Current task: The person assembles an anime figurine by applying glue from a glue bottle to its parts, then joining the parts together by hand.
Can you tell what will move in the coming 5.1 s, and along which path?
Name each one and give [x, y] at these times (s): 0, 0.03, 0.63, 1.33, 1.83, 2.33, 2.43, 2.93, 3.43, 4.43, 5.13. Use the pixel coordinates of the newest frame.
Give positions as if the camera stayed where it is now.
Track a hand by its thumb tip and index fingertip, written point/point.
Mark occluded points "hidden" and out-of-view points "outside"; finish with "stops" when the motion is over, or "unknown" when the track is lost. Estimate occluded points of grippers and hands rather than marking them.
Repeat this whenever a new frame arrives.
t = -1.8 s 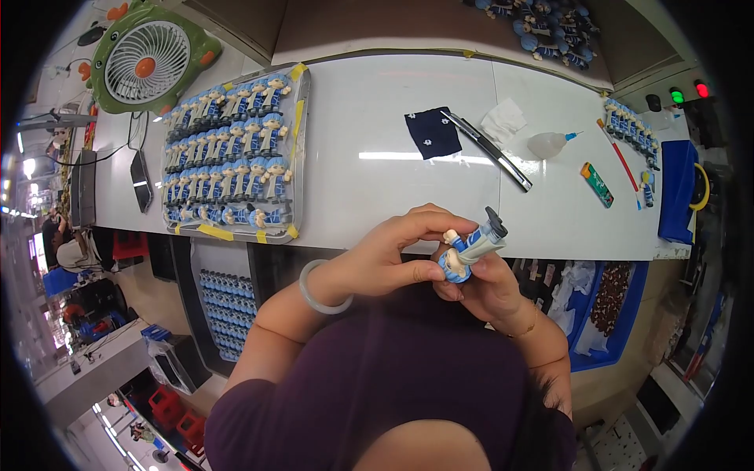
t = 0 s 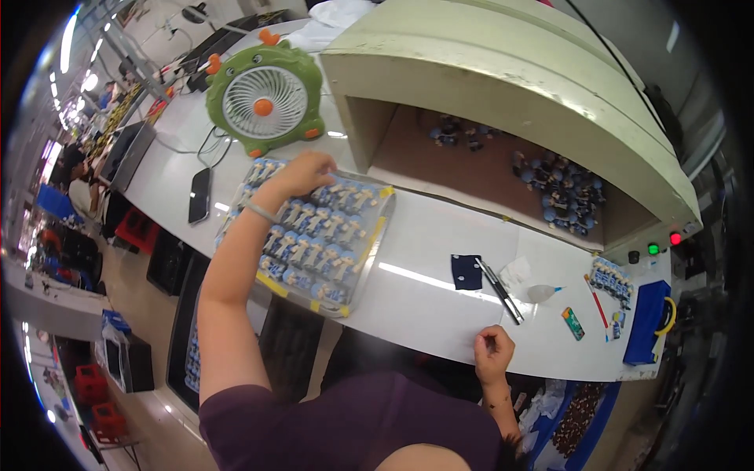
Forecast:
blue-haired anime figurine: hidden hidden hidden [457, 322] [461, 355] [459, 353] [460, 355] [463, 362] [468, 355] [445, 353] [444, 355]
glue bottle with blue nozzle: [540, 293] [540, 293] [540, 293] [540, 293] [540, 293] [540, 293] [540, 293] [540, 293] [540, 293] [499, 359] [511, 372]
left hand: [333, 183]/[333, 171] [332, 184]/[333, 173] [486, 145]/[489, 122] [444, 358]/[475, 296] [452, 378]/[476, 330] [457, 382]/[479, 329] [457, 382]/[479, 329] [449, 360]/[458, 344] [452, 373]/[468, 359] [442, 367]/[450, 348] [446, 364]/[450, 344]
right hand: [480, 339]/[483, 340] [479, 338]/[482, 340] [478, 338]/[481, 339] [475, 340]/[479, 339] [466, 370]/[449, 356] [467, 364]/[436, 366] [465, 370]/[438, 366] [467, 374]/[469, 365] [487, 348]/[491, 316] [484, 364]/[495, 346] [509, 372]/[508, 361]

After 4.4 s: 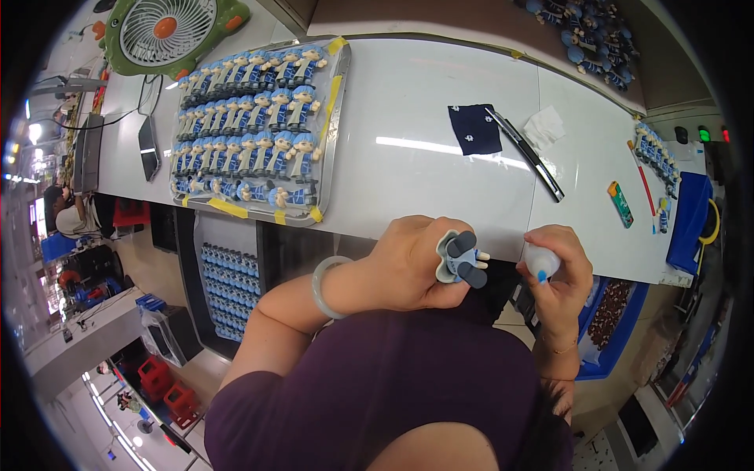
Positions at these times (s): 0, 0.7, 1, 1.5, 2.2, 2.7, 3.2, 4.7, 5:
blue-haired anime figurine: [461, 258] [460, 264] [459, 267] [455, 267] [447, 247] [429, 226] [441, 225] [495, 266] [506, 270]
glue bottle with blue nozzle: [541, 260] [562, 288] [560, 287] [559, 289] [600, 226] [601, 150] stops
left hand: [460, 278]/[468, 252] [464, 274]/[467, 247] [464, 276]/[468, 248] [464, 280]/[465, 247] [467, 275]/[462, 241] [446, 261]/[445, 230] [472, 289]/[465, 232] [482, 284]/[484, 235] [485, 304]/[497, 242]
right hand: [520, 267]/[533, 242] [556, 281]/[558, 272] [555, 283]/[553, 274] [553, 284]/[553, 277] [583, 222]/[595, 203] [599, 163]/[617, 160] [540, 221]/[544, 212] [503, 286]/[521, 265] [521, 290]/[543, 293]

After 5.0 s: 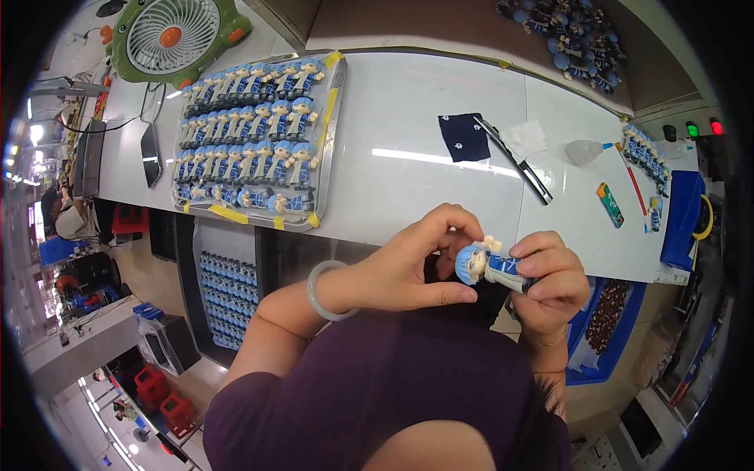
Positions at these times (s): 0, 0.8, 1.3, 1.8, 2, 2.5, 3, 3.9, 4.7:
blue-haired anime figurine: [491, 266] [470, 255] [464, 256] [468, 265] [469, 267] [468, 269] [468, 268] [454, 230] [439, 267]
glue bottle with blue nozzle: [583, 151] [571, 142] [545, 255] [547, 279] [544, 280] [548, 285] [546, 282] [547, 257] [547, 277]
left hand: [473, 300]/[482, 240] [460, 319]/[485, 243] [470, 294]/[472, 248] [457, 304]/[474, 252] [457, 304]/[474, 255] [459, 306]/[476, 255] [466, 301]/[470, 262] [446, 286]/[462, 225] [448, 322]/[454, 276]
right hand: [508, 286]/[528, 286] [562, 156]/[576, 136] [529, 271]/[536, 240] [536, 275]/[543, 262] [537, 279]/[541, 263] [541, 281]/[540, 272] [540, 277]/[539, 270] [538, 253]/[552, 235] [538, 272]/[549, 255]

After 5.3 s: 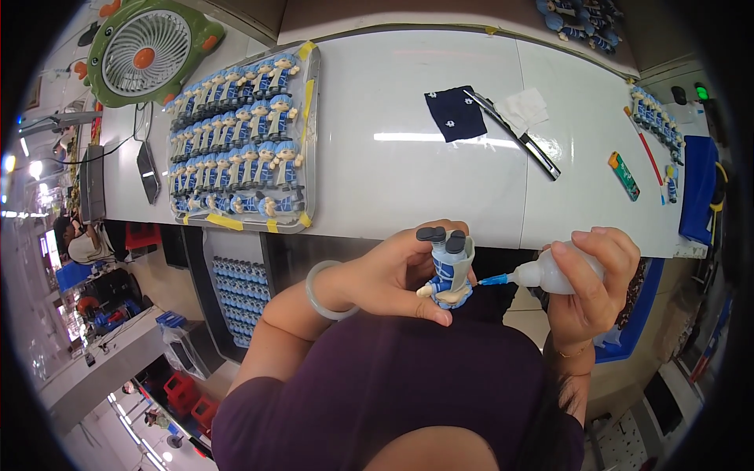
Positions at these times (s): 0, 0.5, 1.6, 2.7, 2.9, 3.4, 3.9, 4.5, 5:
blue-haired anime figurine: [449, 268] [449, 266] [463, 237] [486, 258] [485, 255] [483, 253] [486, 267] [230, 126] hidden
glue bottle with blue nozzle: [558, 272] [559, 275] [582, 130] stops
left hand: [441, 333]/[474, 266] [443, 328]/[476, 260] [456, 294]/[453, 178] [460, 315]/[493, 212] [459, 310]/[492, 207] [460, 302]/[484, 195] [453, 298]/[490, 221] [228, 148]/[222, 112] [253, 65]/[255, 59]
right hand: [555, 269]/[551, 250] [555, 269]/[550, 261] [581, 161]/[599, 148] [484, 277]/[443, 252] [488, 272]/[443, 247] [492, 279]/[458, 273] [474, 295]/[449, 278] [505, 236]/[507, 236] [494, 225]/[503, 227]

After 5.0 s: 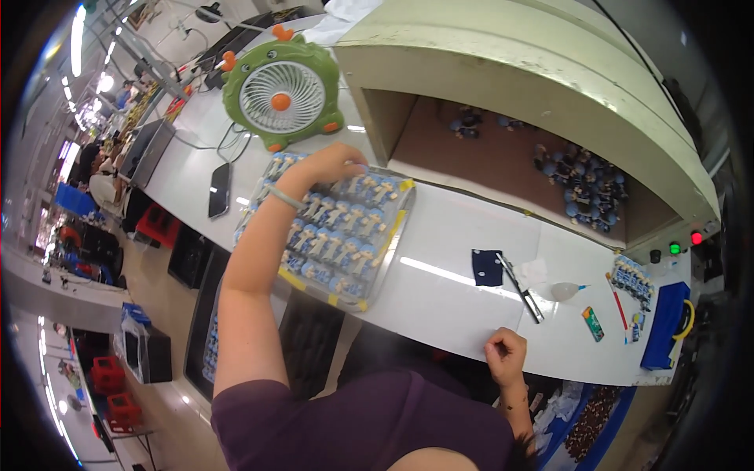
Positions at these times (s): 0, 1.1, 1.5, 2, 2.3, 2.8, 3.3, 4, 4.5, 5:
blue-haired anime figurine: hidden hidden hidden [478, 314] [471, 341] [473, 357] [483, 366] [481, 361] [464, 334] [456, 340]
glue bottle with blue nozzle: [564, 291] [564, 291] [564, 291] [564, 291] [564, 291] [564, 291] [564, 291] [564, 291] [564, 291] [549, 320]
left hand: [362, 175]/[363, 169] [407, 188]/[415, 169] [512, 114]/[513, 100] [480, 292]/[480, 300] [463, 328]/[464, 338] [462, 328]/[473, 347] [466, 357]/[486, 351] [465, 382]/[486, 365] [466, 371]/[475, 340] [460, 370]/[460, 346]
right hand: [488, 347]/[493, 350] [483, 350]/[489, 354] [481, 350]/[485, 353] [477, 353]/[491, 337] [465, 366]/[486, 348] [466, 384]/[489, 358] [481, 386]/[494, 369] [497, 373]/[490, 349] [566, 301]/[593, 284] [538, 323]/[545, 305]

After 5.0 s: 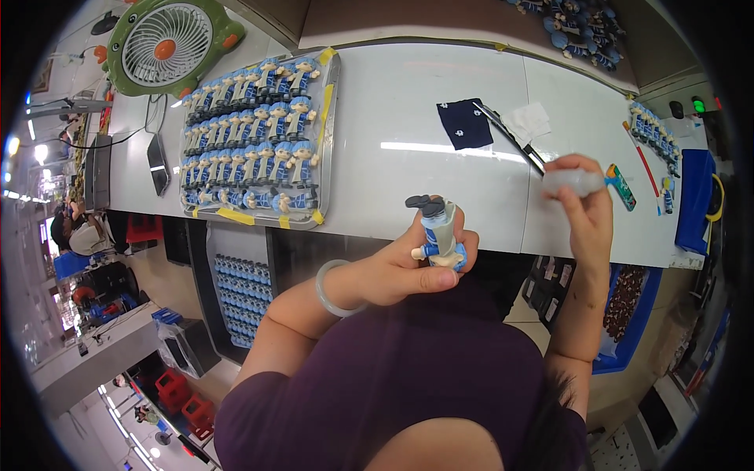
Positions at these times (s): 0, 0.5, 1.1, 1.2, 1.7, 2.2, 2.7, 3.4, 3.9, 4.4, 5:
blue-haired anime figurine: [439, 235] [433, 254] [436, 260] [438, 260] [438, 261] [434, 246] [458, 240] [487, 258] [478, 246] [479, 250] [453, 231]
glue bottle with blue nozzle: [573, 184] [539, 248] [551, 267] [551, 268] [550, 274] [581, 227] [584, 131] stops
left hand: [456, 285]/[451, 243] [453, 313]/[442, 254] [438, 330]/[455, 259] [440, 329]/[454, 259] [439, 332]/[455, 256] [444, 311]/[448, 242] [460, 301]/[469, 220] [467, 314]/[490, 228] [462, 301]/[476, 217] [458, 299]/[474, 226] [435, 259]/[459, 189]
right hand: [557, 188]/[561, 162] [527, 250]/[535, 223] [549, 265]/[549, 251] [545, 268]/[545, 255] [537, 276]/[545, 263] [575, 213]/[586, 193] [572, 185]/[588, 168] [487, 276]/[458, 277] [478, 267]/[461, 281] [499, 258]/[468, 284] [593, 150]/[626, 128]

